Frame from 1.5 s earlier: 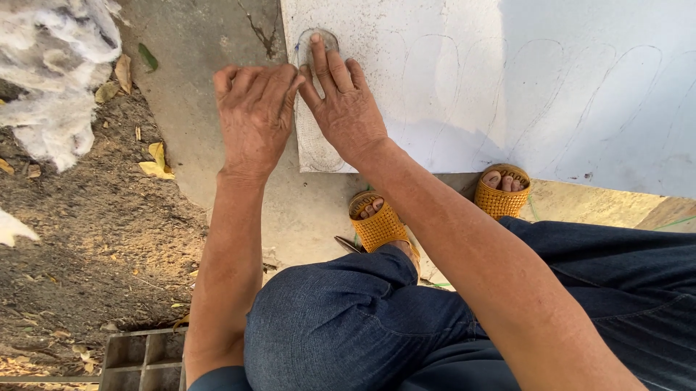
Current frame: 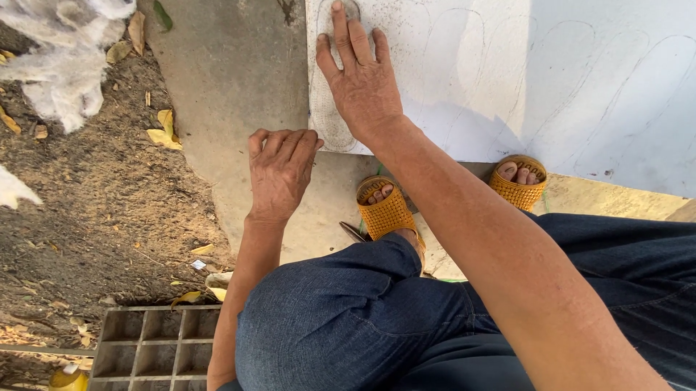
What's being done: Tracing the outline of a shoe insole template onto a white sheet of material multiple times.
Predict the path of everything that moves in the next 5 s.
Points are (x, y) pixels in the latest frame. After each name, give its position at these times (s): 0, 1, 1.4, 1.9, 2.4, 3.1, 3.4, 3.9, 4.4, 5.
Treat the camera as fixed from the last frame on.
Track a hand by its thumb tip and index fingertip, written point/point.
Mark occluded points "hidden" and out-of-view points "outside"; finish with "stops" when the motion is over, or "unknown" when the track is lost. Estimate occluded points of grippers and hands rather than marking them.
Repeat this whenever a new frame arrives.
thin pen refill: hidden (296, 182) (296, 150) (296, 89) (311, 105) (310, 130) (312, 135) (316, 149) (327, 158) (340, 163)
left hand: (320, 136)/(314, 137) (344, 160)/(336, 165) (330, 158)/(328, 166) (299, 112)/(291, 92) (312, 128)/(311, 115) (313, 151)/(312, 138) (314, 155)/(313, 143) (322, 166)/(320, 155) (336, 172)/(334, 165) (347, 175)/(347, 174)
right hand: (348, 80)/(317, 34) (342, 111)/(324, 106) (344, 131)/(325, 102) (339, 127)/(328, 101) (336, 127)/(330, 103) (340, 128)/(329, 103) (337, 126)/(328, 102) (344, 128)/(328, 102) (348, 123)/(333, 103) (349, 113)/(331, 102)

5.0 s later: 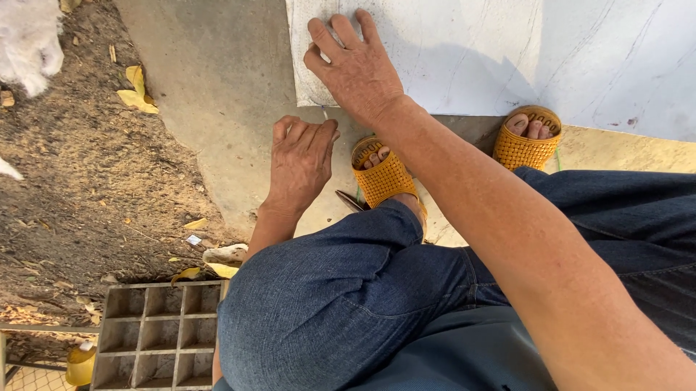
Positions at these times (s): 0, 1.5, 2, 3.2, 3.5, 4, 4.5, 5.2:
thin pen refill: (325, 115) (306, 122) (276, 81) hidden hidden (255, 18) hidden hidden
left hand: (334, 129)/(334, 127) (304, 140)/(304, 129) (254, 98)/(267, 83) (363, 71)/(361, 71) (360, 69)/(356, 63) (276, 4)/(277, 5) (322, 94)/(301, 78) (317, 98)/(293, 87)
right hand: (335, 60)/(313, 45) (339, 76)/(324, 61) (341, 108)/(329, 79) (316, 124)/(323, 125) (317, 119)/(324, 118) (332, 107)/(333, 90) (351, 113)/(335, 97) (405, 146)/(403, 129)

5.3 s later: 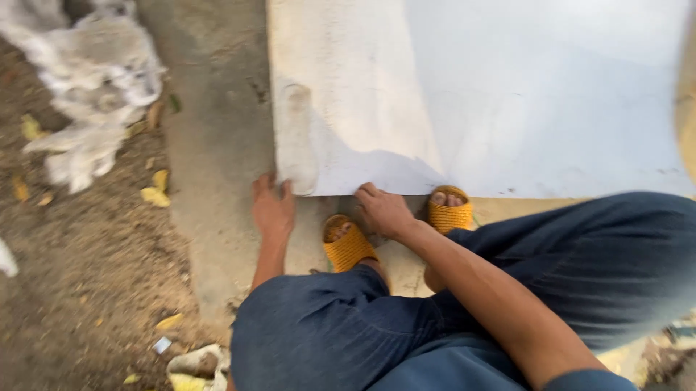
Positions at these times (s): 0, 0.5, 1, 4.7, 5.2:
grey shoe insole template: (296, 139) (296, 139) (296, 139) (513, 65) (548, 20)
left hand: (287, 183)/(273, 177) (294, 186)/(278, 184) (333, 184)/(290, 164) unknown
right hand: (362, 207)/(359, 198) (358, 202)/(359, 195) (362, 205)/(361, 200) (562, 53)/(548, 52) (603, 9)/(591, 2)

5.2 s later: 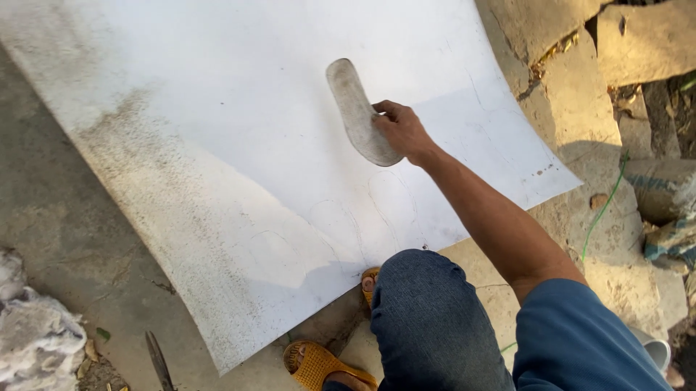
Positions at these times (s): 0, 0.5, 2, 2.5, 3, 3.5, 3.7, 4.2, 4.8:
grey shoe insole template: (360, 114) (338, 42) (326, 30) (326, 30) (326, 30) (326, 30) (326, 30) (334, 47) (436, 79)
large black-handled scissors: hidden (189, 372) outside outside (439, 313) (301, 152) (326, 154) (337, 167) (337, 167)
right hand: (374, 118)/(368, 109) (357, 76)/(364, 78) outside outside outside (476, 110)/(469, 111) (461, 119)/(458, 122) (477, 134)/(471, 135) (476, 110)/(469, 113)

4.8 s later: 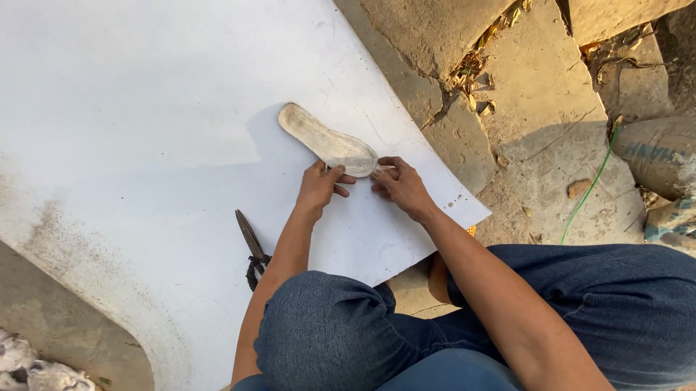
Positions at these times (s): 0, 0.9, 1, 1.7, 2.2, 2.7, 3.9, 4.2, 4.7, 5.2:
grey shoe insole template: (328, 141) (318, 123) (325, 122) (330, 119) (333, 113) stops
thin pen refill: hidden hidden hidden hidden (290, 87) hidden (283, 144) stops
left hand: (341, 168)/(336, 162) (336, 133)/(335, 147) (337, 129)/(326, 129) (312, 107)/(289, 90) (308, 100)/(291, 77) (310, 99)/(297, 70) (340, 126)/(319, 105) (342, 126)/(320, 84) stops
right hand: (375, 172)/(378, 165) (363, 159)/(359, 161) (364, 158)/(361, 162) (367, 148)/(371, 154) (368, 151)/(370, 155) (370, 152)/(372, 158) (370, 157)/(372, 153) (371, 159)/(373, 128) stops

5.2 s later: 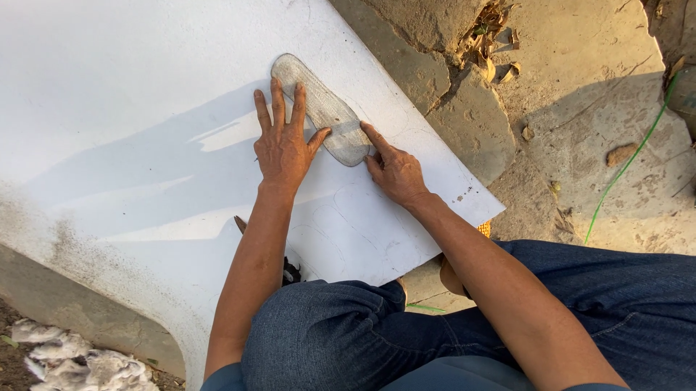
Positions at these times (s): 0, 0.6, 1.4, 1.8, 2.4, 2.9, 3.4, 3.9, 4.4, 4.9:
left hand: (330, 129)/(301, 86) (330, 129)/(300, 85) (334, 133)/(303, 91) (333, 132)/(303, 91) (335, 133)/(304, 92) (335, 133)/(305, 92) (335, 133)/(304, 91) (336, 132)/(305, 92) (304, 145)/(273, 113) (258, 190)/(250, 183)
right hand: (370, 160)/(365, 123) (393, 155)/(393, 146) (385, 159)/(379, 145) (368, 184)/(359, 165) (374, 200)/(355, 178) (376, 206)/(356, 184) (373, 181)/(355, 159) (373, 179)/(354, 156) (366, 169)/(354, 154) (365, 188)/(348, 160)

